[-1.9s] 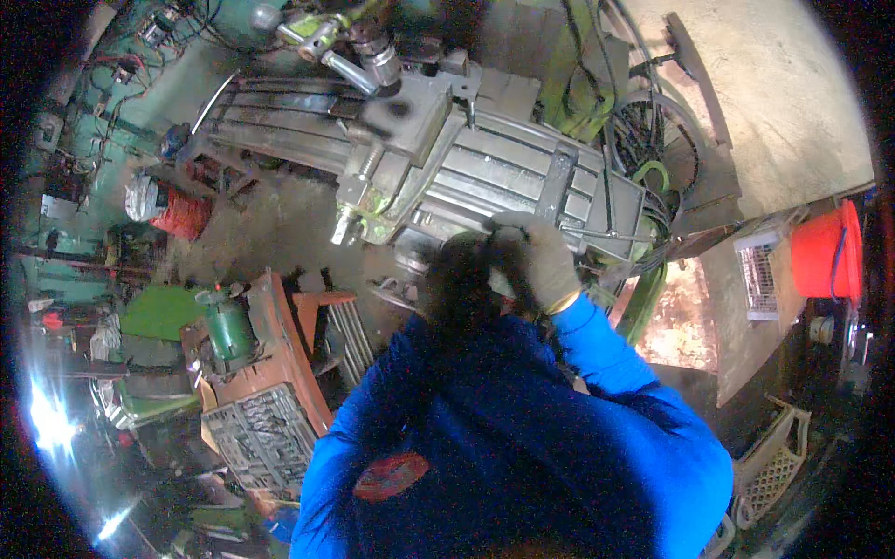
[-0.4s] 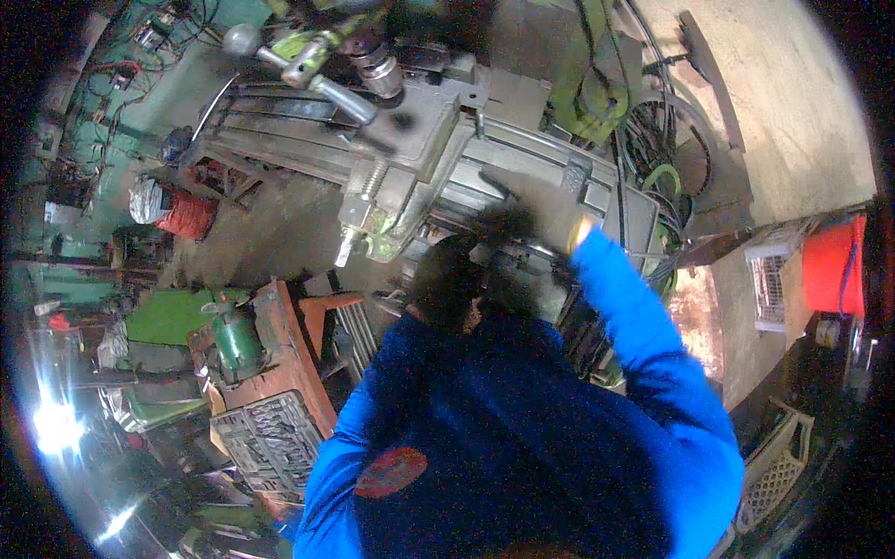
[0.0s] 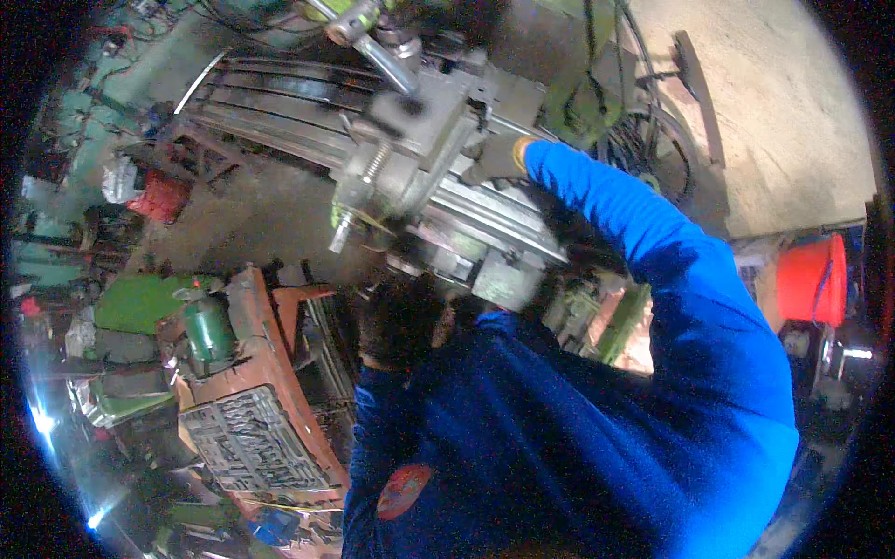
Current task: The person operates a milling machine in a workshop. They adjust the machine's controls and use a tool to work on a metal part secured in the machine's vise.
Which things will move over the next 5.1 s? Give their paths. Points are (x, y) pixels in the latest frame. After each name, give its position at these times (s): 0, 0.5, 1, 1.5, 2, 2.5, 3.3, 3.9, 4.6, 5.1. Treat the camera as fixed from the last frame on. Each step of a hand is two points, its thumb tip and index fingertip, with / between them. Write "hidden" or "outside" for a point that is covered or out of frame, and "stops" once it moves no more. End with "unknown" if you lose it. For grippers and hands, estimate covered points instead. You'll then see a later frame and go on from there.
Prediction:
left hand: (431, 304)/(423, 282) (405, 321)/(397, 294) (407, 332)/(404, 301) (513, 261)/(518, 242) (515, 274)/(521, 254) (431, 307)/(425, 282) (356, 350)/(337, 326) (341, 342)/(328, 330) (347, 342)/(335, 329) (360, 339)/(344, 322)
right hand: (464, 182)/(467, 154) (534, 203)/(553, 196) (618, 192)/(625, 194) (532, 250)/(527, 223) (544, 246)/(537, 234) (563, 183)/(565, 183) (578, 183)/(589, 180) (581, 207)/(583, 191) (559, 193)/(561, 190) (534, 205)/(549, 194)

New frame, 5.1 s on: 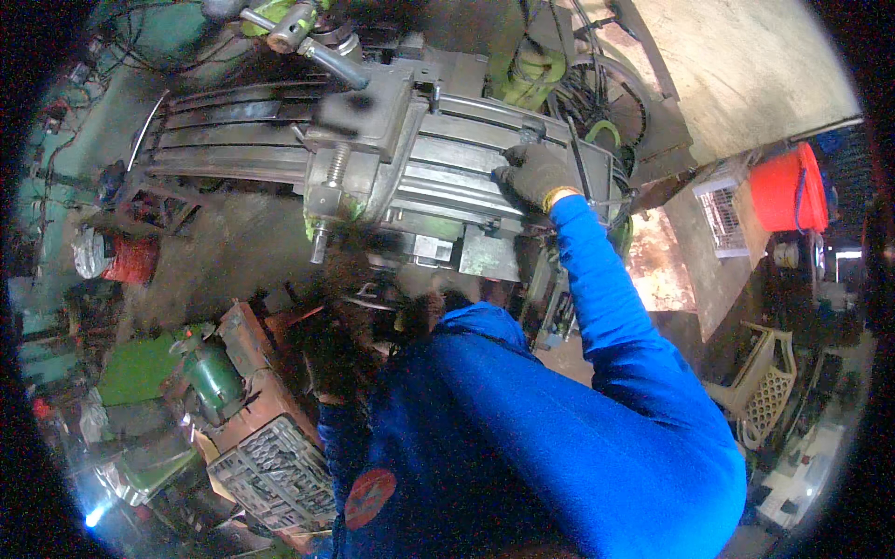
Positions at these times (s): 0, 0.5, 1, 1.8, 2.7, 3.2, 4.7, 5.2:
long steel bolt: hidden hidden hidden hidden hidden hidden (424, 263) (458, 259)
left hand: (362, 344)/(342, 331) (381, 350)/(360, 335) (379, 346)/(354, 327) (366, 355)/(351, 348) (373, 359)/(357, 359) (362, 354)/(351, 350) (432, 268)/(421, 241) (470, 259)/(470, 242)
right hand: (501, 173)/(513, 158) (488, 168)/(505, 160) (495, 171)/(516, 160) (479, 174)/(506, 166) (435, 164)/(456, 149) (428, 161)/(447, 146) (433, 286)/(426, 255) (463, 270)/(458, 250)

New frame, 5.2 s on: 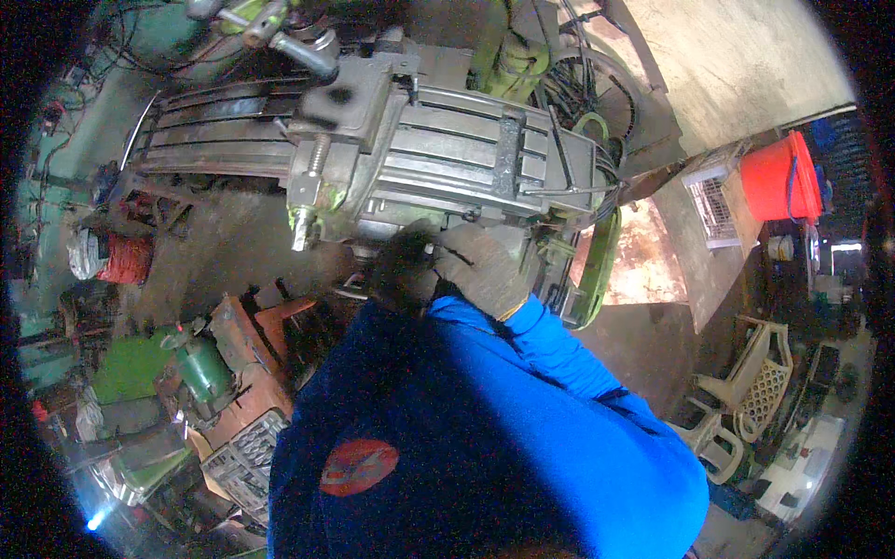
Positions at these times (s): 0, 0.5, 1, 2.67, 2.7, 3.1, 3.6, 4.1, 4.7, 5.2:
long steel bolt: (436, 249) hidden hidden (333, 419) (331, 421) (351, 409) (418, 285) (430, 92) (430, 96) (456, 117)
left hand: (449, 249)/(449, 232) (378, 245)/(404, 231) (322, 411)/(323, 399) (344, 429)/(336, 414) (341, 431)/(333, 416) (342, 413)/(349, 411) (387, 315)/(395, 299) (405, 287)/(397, 273) (392, 280)/(389, 275) (389, 270)/(383, 262)
right hand: (441, 260)/(436, 240) (441, 218)/(438, 211) (381, 281)/(374, 270) (337, 425)/(328, 418) (338, 421)/(329, 414) (368, 401)/(356, 385) (445, 269)/(431, 247) (439, 97)/(432, 80) (446, 103)/(438, 93) (458, 122)/(450, 110)

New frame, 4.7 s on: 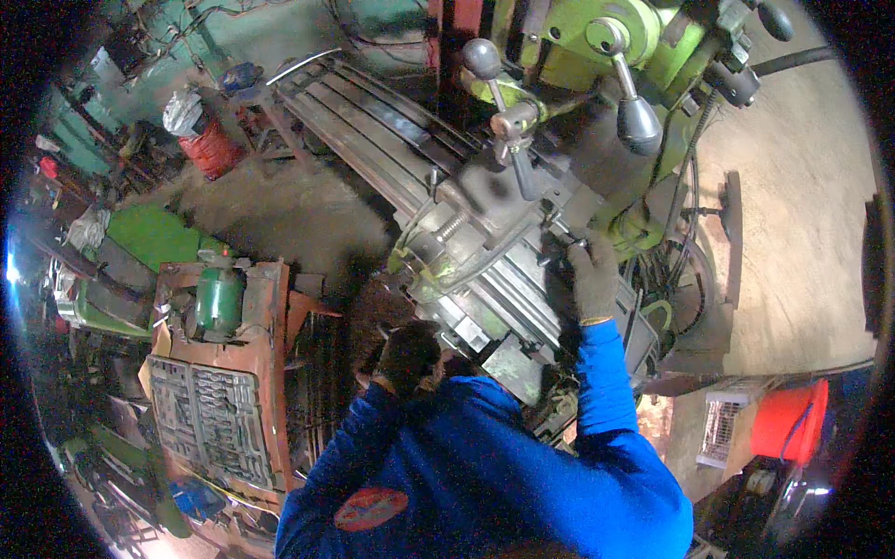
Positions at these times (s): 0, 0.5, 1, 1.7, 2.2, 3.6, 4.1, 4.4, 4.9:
long steel bolt: (566, 233) (574, 263) (575, 258) (555, 226) (538, 222) (532, 218) (534, 222) (533, 227) (522, 223)
left hand: (434, 351)/(434, 345) (436, 341)/(436, 331) (441, 347)/(431, 339) (443, 347)/(430, 329) (438, 349)/(429, 333) (509, 300)/(508, 300) (509, 305)/(513, 299) (504, 307)/(508, 299) (500, 313)/(502, 306)
right hand: (575, 248)/(573, 234) (574, 268)/(572, 254) (572, 261)/(564, 251) (554, 231)/(555, 219) (539, 230)/(540, 221) (547, 229)/(538, 217) (542, 222)/(545, 211) (540, 221)/(534, 214) (536, 221)/(534, 214)

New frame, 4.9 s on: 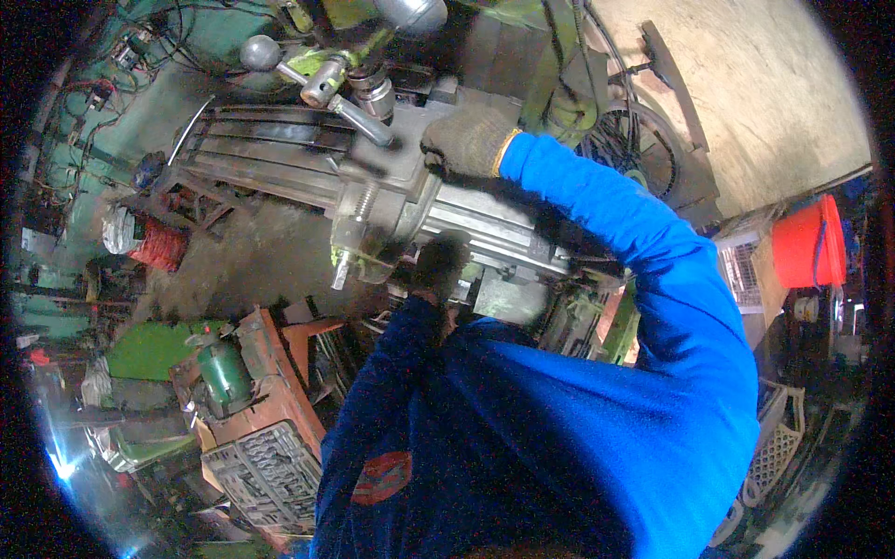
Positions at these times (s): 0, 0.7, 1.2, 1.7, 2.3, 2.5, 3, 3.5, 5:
long steel bolt: (434, 164) (442, 162) (433, 165) (438, 163) (446, 162) (438, 162) (451, 164) (444, 163) (455, 162)

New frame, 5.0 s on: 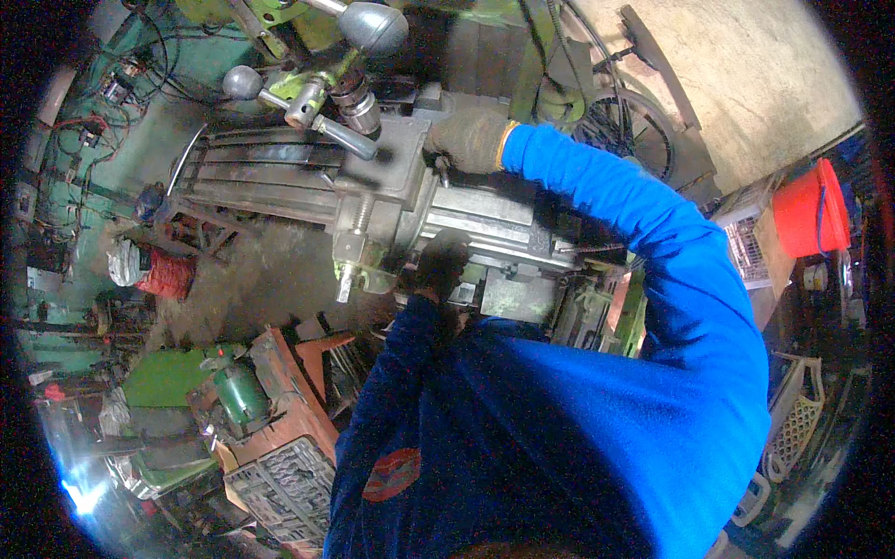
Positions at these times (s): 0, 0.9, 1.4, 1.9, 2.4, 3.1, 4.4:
long steel bolt: (442, 168) (429, 166) (432, 168) (430, 168) (430, 166) (427, 166) (429, 156)

